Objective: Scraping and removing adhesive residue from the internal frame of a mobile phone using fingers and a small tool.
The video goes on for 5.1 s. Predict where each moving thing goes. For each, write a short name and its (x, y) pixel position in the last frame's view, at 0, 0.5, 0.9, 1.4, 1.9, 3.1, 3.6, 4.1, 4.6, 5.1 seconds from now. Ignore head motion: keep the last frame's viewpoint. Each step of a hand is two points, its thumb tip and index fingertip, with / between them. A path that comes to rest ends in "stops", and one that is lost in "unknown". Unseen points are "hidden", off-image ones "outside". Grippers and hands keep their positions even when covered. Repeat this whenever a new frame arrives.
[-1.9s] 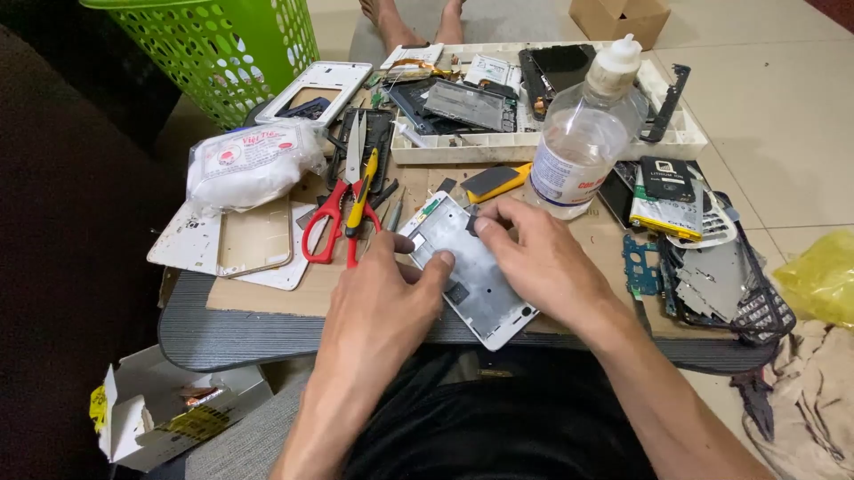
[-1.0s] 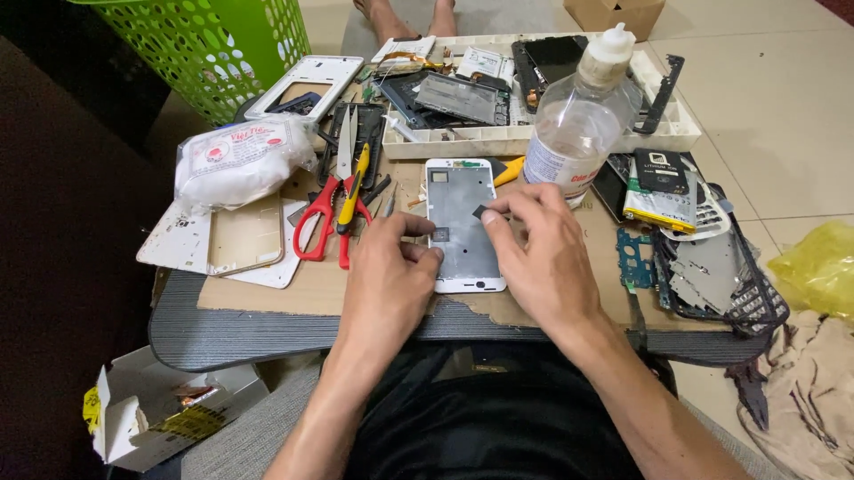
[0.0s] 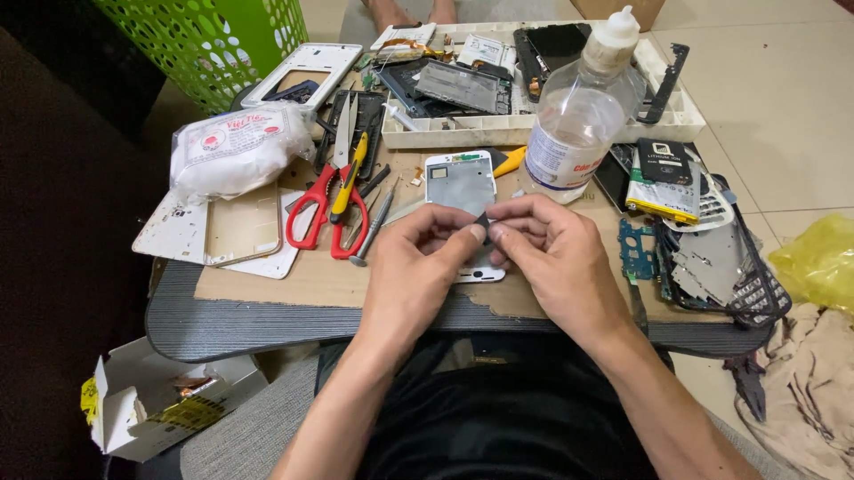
white phone frame with grey metal plate: (464, 217) (467, 217) (462, 213) (464, 219) (469, 212) (485, 202) stops
left hand: (476, 239)/(474, 228) (482, 247)/(484, 248) (494, 252)/(470, 210) (483, 236)/(455, 201) (492, 281)/(463, 236) (489, 255)/(477, 221) (477, 221)/(462, 187) (486, 250)/(474, 211) (476, 202)/(461, 175) (489, 242)/(468, 207)
right hand: (499, 233)/(486, 213) (504, 221)/(501, 211) (495, 226)/(500, 209) (496, 233)/(499, 215) (500, 227)/(505, 208) (491, 220)/(517, 192) stops

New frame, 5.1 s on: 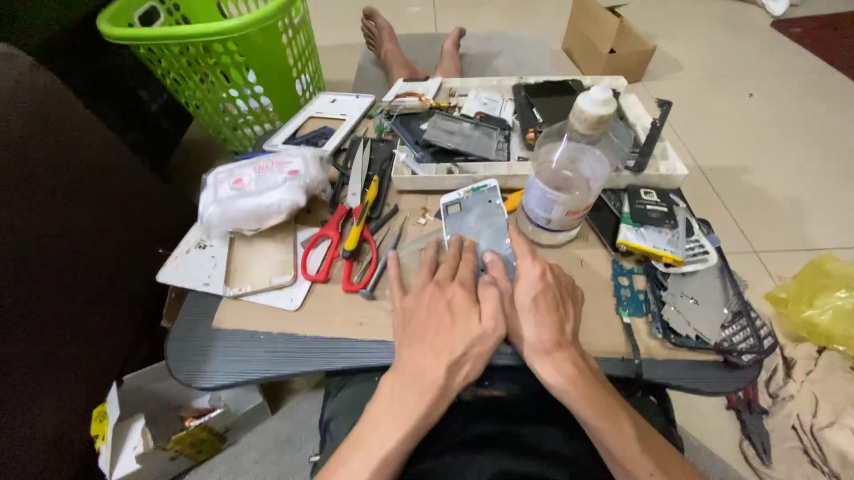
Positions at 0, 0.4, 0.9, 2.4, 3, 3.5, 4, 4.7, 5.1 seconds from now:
white phone frame with grey metal plate: (480, 243) (482, 245) (483, 246) (480, 238) (480, 241) (480, 254) (483, 245) (486, 251) (487, 264)
left hand: (488, 282)/(468, 247) (480, 266)/(464, 239) (485, 255)/(466, 229) (503, 253)/(477, 238) (510, 248)/(479, 237) (497, 230)/(468, 219) (517, 256)/(479, 234) (510, 235)/(484, 218) (475, 259)/(460, 239)
right hand: (490, 259)/(510, 230) (491, 259)/(511, 233) (496, 258)/(513, 231) (497, 254)/(506, 223) (509, 263)/(506, 233) (496, 276)/(500, 254) (508, 270)/(505, 246) (503, 276)/(505, 249) (507, 259)/(500, 239)

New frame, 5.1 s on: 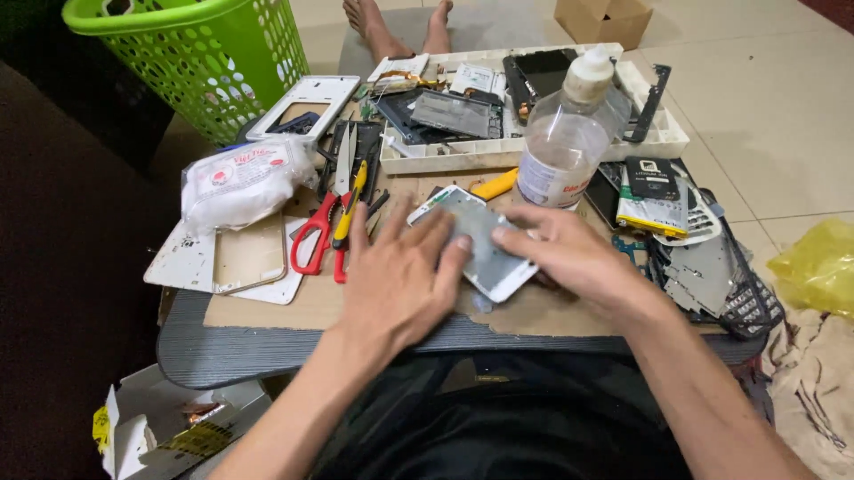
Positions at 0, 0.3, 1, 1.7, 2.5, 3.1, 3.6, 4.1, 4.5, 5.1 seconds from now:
white phone frame with grey metal plate: (475, 243) (481, 222) (469, 243) (471, 245) (465, 247) (464, 247) (463, 248) (452, 242) (463, 248) (461, 243)
left hand: (461, 239)/(447, 218) (467, 239)/(452, 218) (508, 271)/(478, 239) (460, 246)/(430, 222) (490, 248)/(462, 229) (471, 235)/(456, 224) (492, 256)/(485, 243) (508, 268)/(500, 255) (458, 246)/(452, 235) (479, 269)/(465, 240)
right hand: (495, 236)/(489, 217) (522, 236)/(524, 224) (515, 251)/(519, 238) (508, 248)/(512, 246) (508, 250)/(509, 244) (513, 250)/(502, 241) (511, 253)/(501, 236) (509, 253)/(499, 232) (515, 255)/(506, 240) (513, 254)/(494, 239)

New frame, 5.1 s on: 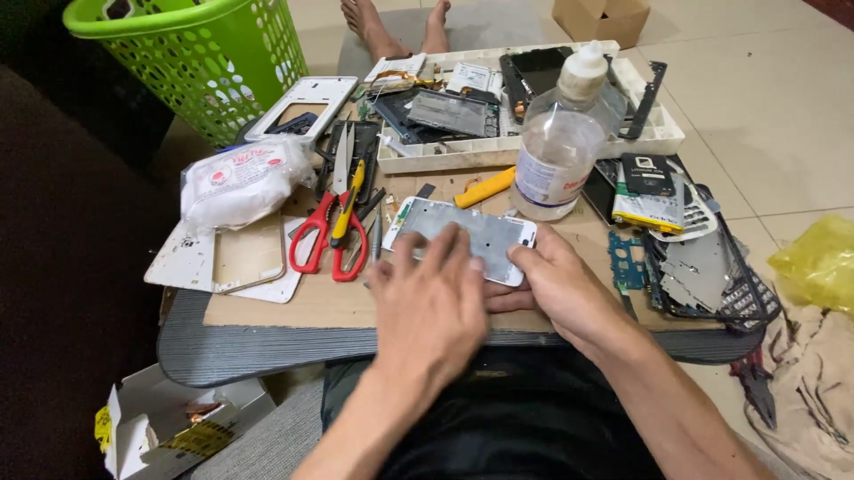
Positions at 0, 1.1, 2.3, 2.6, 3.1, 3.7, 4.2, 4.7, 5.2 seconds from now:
left hand: (476, 266)/(463, 238) (492, 283)/(475, 259) (496, 257)/(481, 247) (504, 261)/(490, 250) (490, 243)/(478, 244) (481, 247)/(470, 243) (437, 226)/(433, 261) (519, 293)/(490, 264) (512, 298)/(492, 284)

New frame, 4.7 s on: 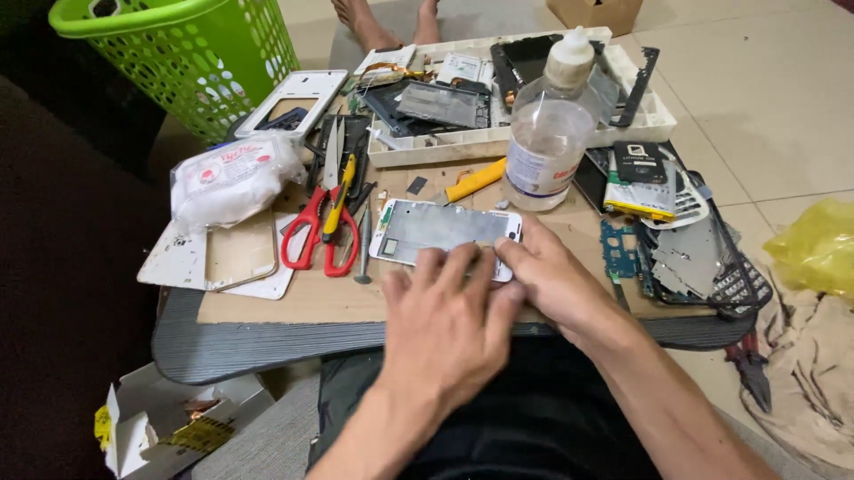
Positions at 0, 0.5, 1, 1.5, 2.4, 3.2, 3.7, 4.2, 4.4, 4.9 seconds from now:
small dark scraping piece: hidden hidden (476, 250) (473, 252) (467, 256) (470, 251) (474, 253) (491, 258) (463, 248) (444, 239)
left hand: (516, 286)/(487, 257) (509, 292)/(490, 278) (509, 286)/(485, 265) (501, 286)/(487, 260) (465, 269)/(465, 269) (469, 266)/(467, 268) (476, 269)/(471, 271) (503, 279)/(497, 278) (472, 264)/(467, 267) (442, 246)/(437, 262)
right hand: (501, 247)/(482, 221) (504, 244)/(487, 228) (502, 245)/(490, 227) (502, 241)/(487, 228) (507, 241)/(501, 224) stops

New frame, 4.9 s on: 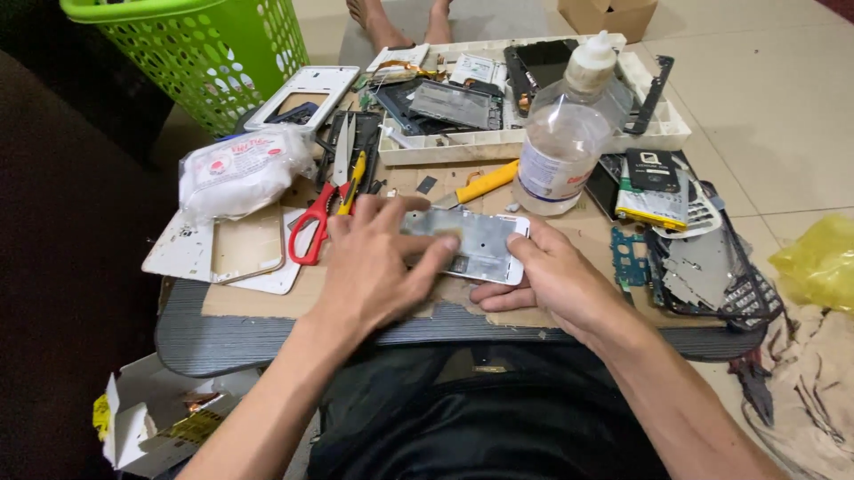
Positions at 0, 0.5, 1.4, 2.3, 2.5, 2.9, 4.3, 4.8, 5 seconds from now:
white phone frame with grey metal plate: (455, 244) (452, 244) (447, 246) (453, 244) (450, 244) (446, 248) (435, 262) stops
small dark scraping piece: (450, 236) hidden hidden hidden hidden hidden (477, 240) (484, 237) (471, 241)
left hand: (447, 243)/(442, 259) (484, 233)/(470, 266) (475, 209)/(459, 242) (474, 224)/(468, 241) (465, 237)/(470, 231) (481, 233)/(478, 229) (465, 236)/(455, 234) (472, 233)/(458, 232) (465, 231)/(456, 228)
right hand: (516, 236)/(507, 222) (515, 236)/(502, 224) (507, 238)/(497, 234) (513, 234)/(503, 227) (512, 237)/(503, 228) (510, 239)/(496, 228) (499, 243)/(485, 239) stops

